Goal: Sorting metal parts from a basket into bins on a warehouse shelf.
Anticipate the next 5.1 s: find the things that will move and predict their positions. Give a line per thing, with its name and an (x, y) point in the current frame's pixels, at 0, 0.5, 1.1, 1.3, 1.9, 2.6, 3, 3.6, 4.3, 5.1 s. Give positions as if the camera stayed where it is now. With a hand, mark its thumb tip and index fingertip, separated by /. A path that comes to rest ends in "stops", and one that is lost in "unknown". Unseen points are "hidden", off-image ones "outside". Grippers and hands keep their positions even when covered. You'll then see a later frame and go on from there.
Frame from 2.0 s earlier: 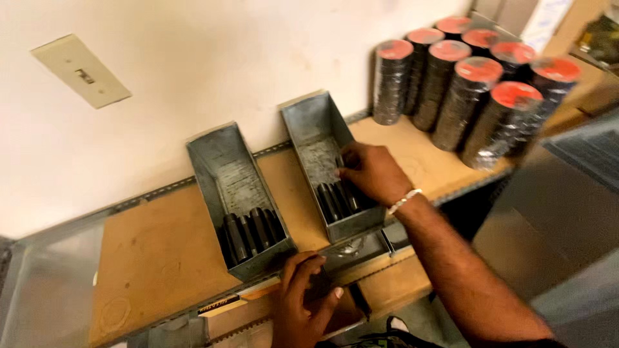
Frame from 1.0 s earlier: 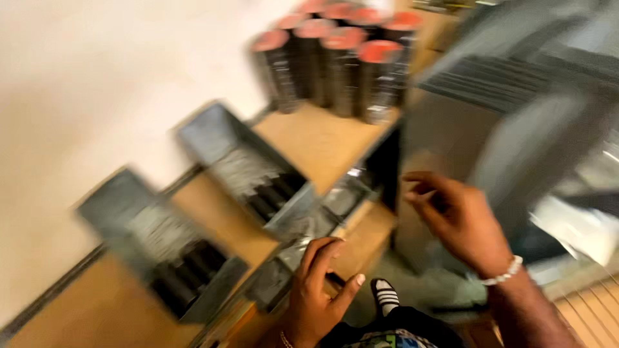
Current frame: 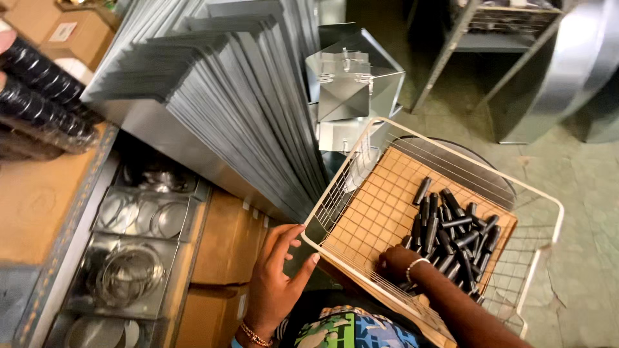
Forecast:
short black metal pipe: hidden hidden (204, 243) (92, 296) outside outside stops
short black metal pipe: hidden hidden hidden hidden hidden hidden hidden hidden (379, 239) outside
left hand: (313, 256)/(306, 229) (279, 266)/(270, 242) outside/(107, 329) outside outside outside outside (139, 289)/(110, 278) (329, 270)/(307, 244) outside
right hand: (382, 271)/(384, 268) (388, 254)/(394, 242) (200, 256)/(187, 226) (89, 315)/(59, 263) outside outside (236, 222)/(231, 219) (409, 186)/(404, 172) (376, 251)/(377, 220) outside/(93, 326)

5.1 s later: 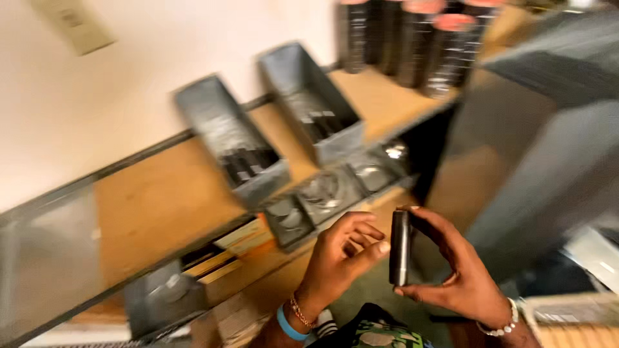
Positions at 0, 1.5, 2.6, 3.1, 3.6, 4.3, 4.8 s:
short black metal pipe: (399, 247) (255, 168) hidden hidden (238, 158) stops
short black metal pipe: hidden hidden hidden outside (617, 298) (374, 121) (336, 107)
left hand: (386, 246)/(379, 223) (242, 146)/(249, 145) (520, 290)/(534, 267) (551, 326)/(548, 297) (462, 273)/(456, 250) (304, 205)/(301, 191) (301, 175)/(293, 166)
right hand: (399, 294)/(413, 212) (329, 174)/(324, 132) outside outside (587, 307)/outside (380, 154)/(373, 101) (351, 131)/(314, 99)

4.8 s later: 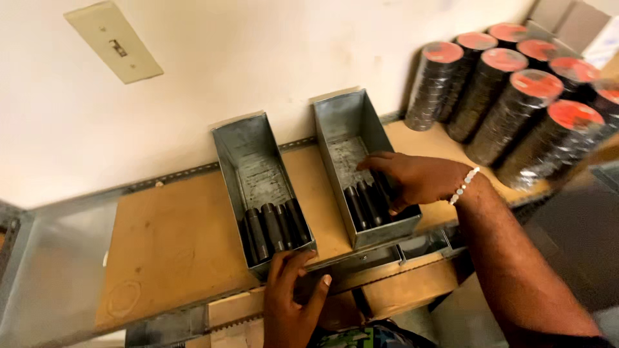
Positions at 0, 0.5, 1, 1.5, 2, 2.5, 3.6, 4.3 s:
short black metal pipe: (385, 189) (391, 202) (391, 205) hidden hidden hidden hidden hidden
short black metal pipe: hidden hidden hidden hidden hidden outside (313, 230) (289, 220)
left hand: (324, 272)/(318, 253) (335, 264)/(330, 247) (381, 306)/(383, 275) outside outside outside (284, 322)/(282, 301) (265, 301)/(259, 285)
right hand: (396, 217)/(361, 168) (382, 196)/(361, 176) (521, 302)/(514, 272) outside outside outside (320, 268)/(304, 208) (289, 237)/(265, 198)

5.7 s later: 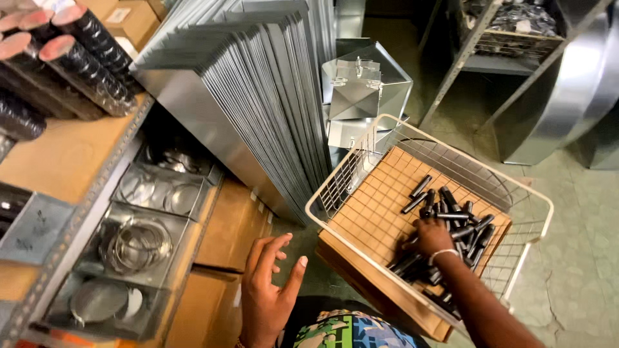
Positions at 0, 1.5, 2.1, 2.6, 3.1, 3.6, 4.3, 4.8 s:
short black metal pipe: (411, 239) outside outside outside stops
short black metal pipe: hidden hidden hidden hidden hidden hidden (409, 216) (364, 191)
left hand: (300, 259)/(294, 239) outside outside outside (37, 316)/(14, 295) (231, 255)/(216, 229) (308, 259)/(292, 237) (249, 252)/(232, 229)
right hand: (405, 249)/(415, 229) (34, 315)/outside outside outside (66, 255)/(52, 231) (393, 198)/(401, 180) (402, 231)/(411, 203) (358, 209)/(373, 176)

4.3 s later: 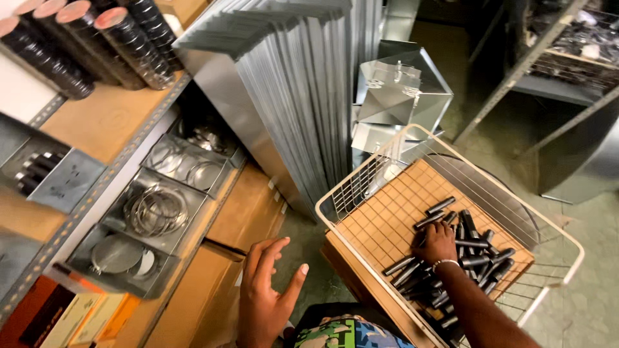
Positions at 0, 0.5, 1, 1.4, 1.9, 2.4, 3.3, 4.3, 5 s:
short black metal pipe: (423, 238) (377, 207) (169, 178) (13, 169) (77, 161) (45, 148) hidden hidden hidden
short black metal pipe: (428, 220) hidden hidden hidden hidden hidden hidden (425, 215) (233, 166)
left hand: (302, 268)/(291, 242) (244, 250)/(233, 224) (105, 258)/(92, 238) (61, 257)/(58, 245) (56, 258)/(34, 257) (50, 261)/(40, 252) (250, 222)/(245, 198) (275, 242)/(266, 220) (127, 256)/(115, 237)
right hand: (412, 252)/(427, 225) (367, 223)/(389, 192) (184, 207)/(175, 160) (44, 187)/outside (104, 167)/(50, 161) (60, 149)/(49, 148) (395, 221)/(406, 203) (408, 220)/(451, 197) (226, 197)/(225, 145)

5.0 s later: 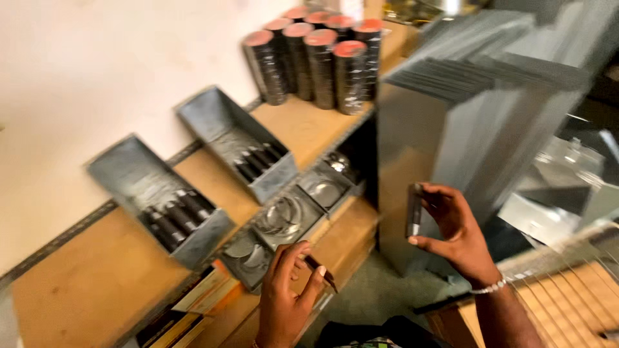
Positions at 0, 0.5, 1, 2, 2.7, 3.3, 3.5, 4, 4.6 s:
short black metal pipe: (414, 211) (281, 150) (272, 151) hidden hidden hidden hidden hidden hidden
short black metal pipe: hidden hidden hidden hidden outside (597, 322) (596, 313) (472, 240) (289, 151)
left hand: (319, 268)/(311, 246) (257, 251)/(245, 236) (245, 237)/(228, 228) (356, 241)/(353, 220) (519, 292)/(512, 262) (561, 313)/(552, 272) (525, 301)/(516, 264) (410, 268)/(403, 234) (287, 240)/(274, 218)
right hand: (412, 242)/(428, 192) (299, 172)/(265, 135) (291, 162)/(258, 149) (513, 242)/(521, 220) (600, 330)/outside (601, 324)/(613, 316) (585, 309)/(610, 315) (478, 247)/(476, 218) (292, 159)/(275, 131)

